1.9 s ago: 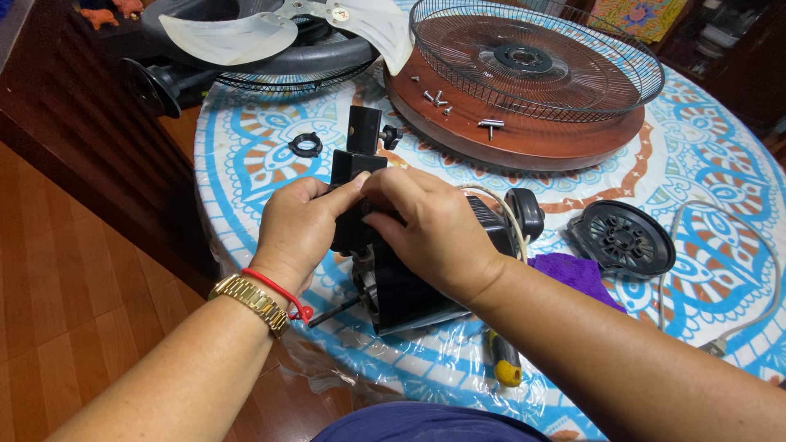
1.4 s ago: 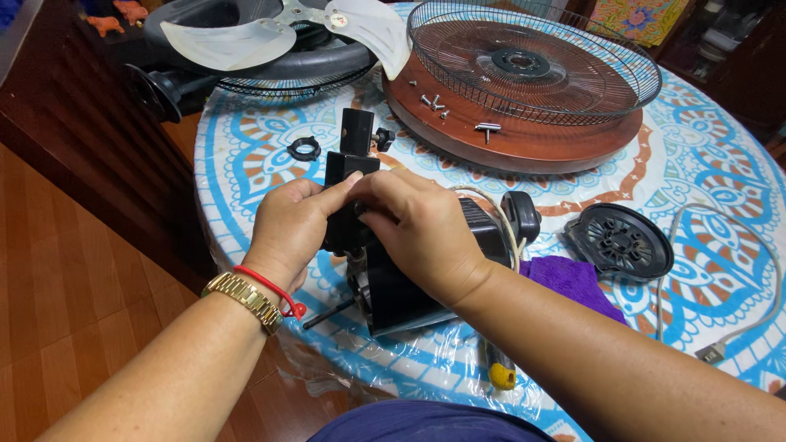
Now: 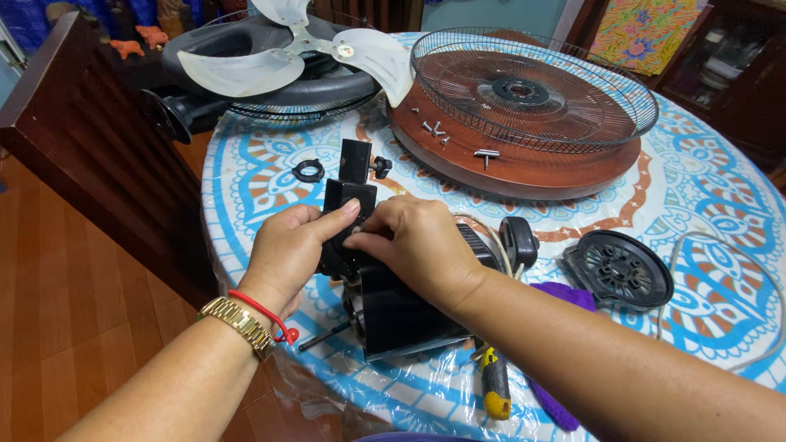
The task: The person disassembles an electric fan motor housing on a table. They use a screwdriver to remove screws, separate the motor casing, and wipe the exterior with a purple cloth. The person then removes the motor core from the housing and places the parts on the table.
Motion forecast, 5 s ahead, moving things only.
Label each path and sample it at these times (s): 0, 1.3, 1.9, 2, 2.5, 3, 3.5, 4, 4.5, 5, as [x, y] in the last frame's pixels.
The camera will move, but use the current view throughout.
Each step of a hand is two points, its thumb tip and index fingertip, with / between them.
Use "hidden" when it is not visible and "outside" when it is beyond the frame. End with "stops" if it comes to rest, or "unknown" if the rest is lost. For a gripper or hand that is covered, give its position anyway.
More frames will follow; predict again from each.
black fan motor housing with bracket: [405, 295] [404, 300] [403, 303] [404, 305] [403, 306] [404, 302] [405, 305] [405, 305] [420, 309] [364, 322]
yellow and black screwdriver: [493, 374] [493, 374] [493, 374] [493, 374] [493, 374] [493, 374] [493, 374] [493, 374] [493, 374] [484, 342]
left hand: [350, 207]/[349, 227] [353, 211]/[352, 229] [353, 211]/[352, 231] [355, 213]/[354, 229] [352, 214]/[355, 228] [354, 216]/[351, 229] [352, 217]/[350, 233] [351, 212]/[351, 226] [338, 164]/[359, 213] [381, 148]/[382, 194]
right hand: [352, 243]/[369, 234] [353, 234]/[371, 236] [358, 259]/[373, 228] [359, 247]/[373, 231] [353, 251]/[376, 245] [356, 242]/[376, 246] [351, 246]/[372, 240] [349, 250]/[372, 241] [374, 229]/[380, 260] [475, 333]/[519, 359]

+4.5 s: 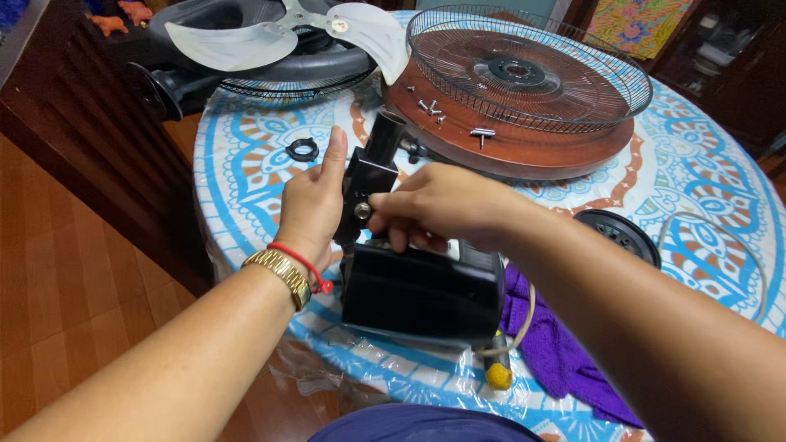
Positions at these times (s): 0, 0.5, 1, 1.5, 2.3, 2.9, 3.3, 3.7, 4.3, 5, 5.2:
black fan motor housing with bracket: [415, 282] [359, 296] [340, 284] [372, 288] [335, 248] [340, 248] [342, 259] [339, 255] [343, 253] [332, 266] [318, 265]
yellow and black screwdriver: [496, 362] [476, 315] [499, 296] [505, 290] [517, 300] [526, 304] [532, 298] [522, 318] [514, 311] [503, 323] [554, 292]
left hand: [333, 136]/[354, 189] [377, 122]/[378, 168] [397, 125]/[399, 169] [418, 188]/[353, 209] [384, 152]/[375, 169] [382, 161]/[382, 170] [392, 173]/[369, 191] [392, 176]/[370, 188] [392, 155]/[393, 133] [383, 149]/[391, 164] [336, 125]/[344, 136]
right hand: [371, 202]/[376, 234] [468, 308]/[510, 333] [488, 298]/[491, 310] [508, 309]/[503, 308] [524, 336]/[530, 304] [562, 317]/[529, 331] [533, 349]/[552, 329] [551, 323]/[517, 350] [516, 339]/[525, 303] [512, 329]/[523, 373] [570, 313]/[574, 335]

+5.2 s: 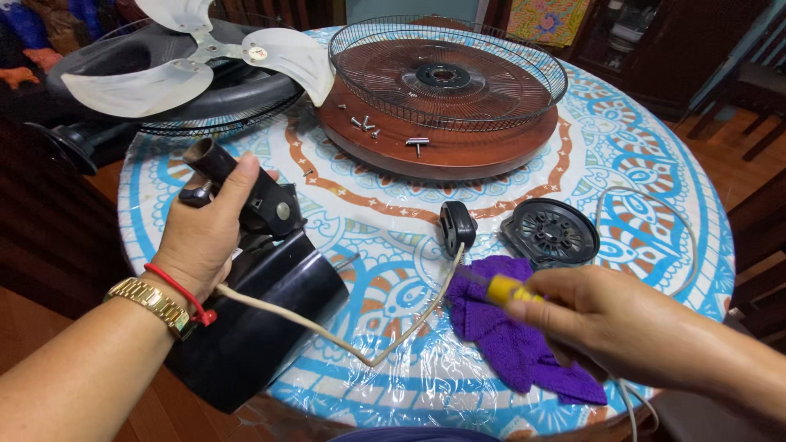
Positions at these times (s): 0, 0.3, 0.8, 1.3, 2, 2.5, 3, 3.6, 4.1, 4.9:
black fan motor housing with bracket: [258, 313] [286, 302] [301, 316] [319, 306] [334, 304] [360, 308] [337, 284] [312, 272] [325, 275] [376, 288]
yellow and black screwdriver: [506, 291] [430, 252] [398, 256] stops
left hand: [249, 163]/[264, 171] [307, 176]/[277, 152] [352, 232]/[336, 180] [366, 244]/[335, 203] [349, 252]/[299, 231] [349, 201]/[297, 188] [338, 239]/[324, 215] [283, 221]/[262, 185] [346, 236]/[316, 198] [435, 253]/[434, 200]
right hand: [521, 311]/[531, 331] [423, 271]/[434, 259] [328, 251]/[348, 147] [345, 187]/[354, 162] [430, 194]/[434, 219] [464, 262]/[471, 291] [460, 287]/[437, 312] [411, 352]/[406, 317] [425, 315]/[420, 330] [483, 233]/[480, 188]

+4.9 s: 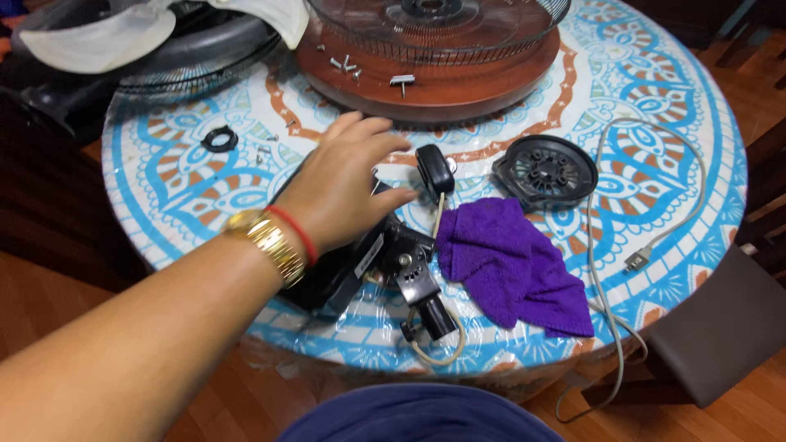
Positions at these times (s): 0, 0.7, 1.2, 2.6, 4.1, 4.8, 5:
black fan motor housing with bracket: [338, 258] [338, 258] [338, 258] [338, 258] [338, 258] [322, 239] [311, 241]
purple cloth: [506, 264] [542, 284] [550, 262] [595, 238] [711, 203] [551, 261] [536, 278]
left hand: [409, 199]/[405, 141] [494, 268]/[514, 234] [509, 190]/[507, 206] [531, 177]/[541, 123] [466, 117]/[455, 81] [395, 283]/[399, 307] [387, 280]/[396, 304]
right hand: [451, 171]/[452, 124] [527, 206]/[547, 120] [544, 221]/[538, 194] [554, 140]/[546, 139] [752, 128]/[722, 122] [432, 263]/[417, 229] [404, 279]/[392, 242]

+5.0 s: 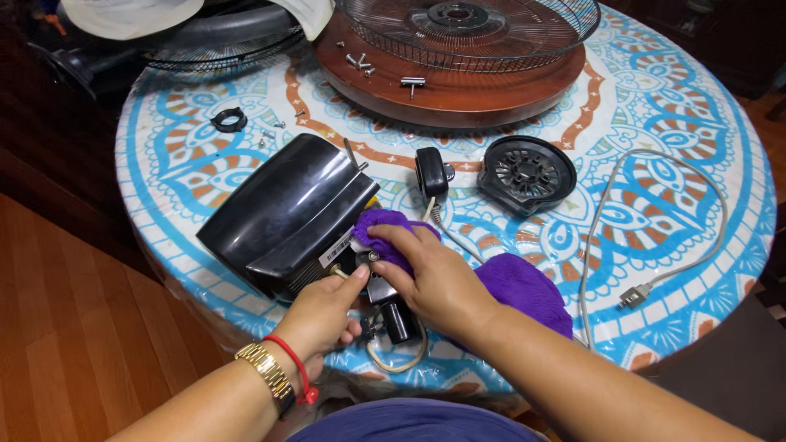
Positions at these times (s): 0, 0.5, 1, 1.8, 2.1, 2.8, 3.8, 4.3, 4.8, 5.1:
black fan motor housing with bracket: [292, 217] [296, 219] [285, 205] [295, 213] [298, 212] [293, 196] [288, 191] [303, 198] [299, 191] [310, 175]
purple cloth: [491, 280] [481, 299] [475, 290] [482, 252] [434, 210] [415, 235] [353, 222] [422, 230] [445, 209] [416, 217]
left hand: [364, 271]/[370, 297] [354, 257]/[364, 292] [346, 245]/[364, 254] [320, 282]/[338, 291] [239, 225]/[253, 236] [230, 184]/[238, 208] [285, 189]/[213, 150] [220, 135]/[251, 173] [223, 154]/[225, 142] [226, 159]/[223, 83]
right hand: [374, 268]/[370, 230] [370, 310]/[384, 258] [430, 226]/[426, 206] [457, 162]/[459, 145] [385, 109]/[397, 57] [365, 131]/[361, 104] [286, 122]/[287, 118] [388, 131]/[392, 126] [462, 115]/[446, 136] [403, 135]/[389, 135]

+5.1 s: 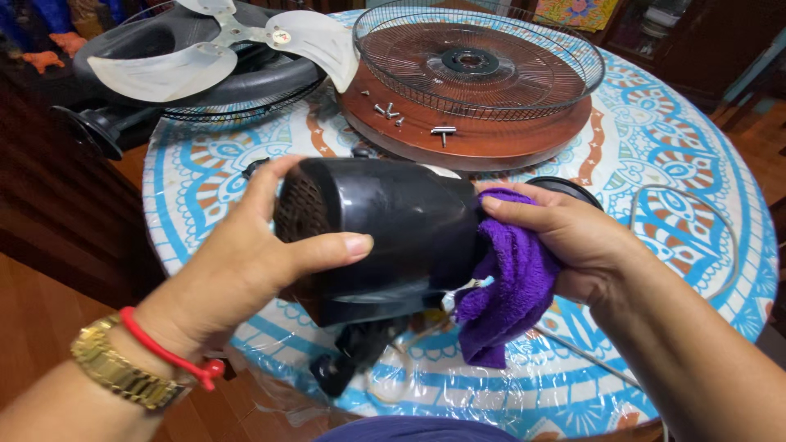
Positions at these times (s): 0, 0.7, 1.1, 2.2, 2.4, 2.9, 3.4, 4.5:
black fan motor housing with bracket: [381, 236] [395, 282] [383, 284] [405, 271] [377, 295] [378, 283] stops
purple cloth: [506, 276] [489, 328] [501, 261] [357, 290] [376, 285] [478, 295] [690, 226] [740, 229]
left hand: [357, 248]/[316, 162] [342, 370]/[375, 262] [349, 377]/[322, 248] [377, 372]/[300, 274] [374, 375]/[303, 279] [368, 357]/[301, 268] [318, 209]/[299, 214] [349, 195]/[343, 196]
right hand: [490, 200]/[465, 197] [481, 277]/[470, 257] [490, 212]/[502, 173] [320, 356]/[304, 291] [354, 326]/[340, 269] [468, 210]/[472, 190] [767, 96]/[748, 108] [771, 139]/outside

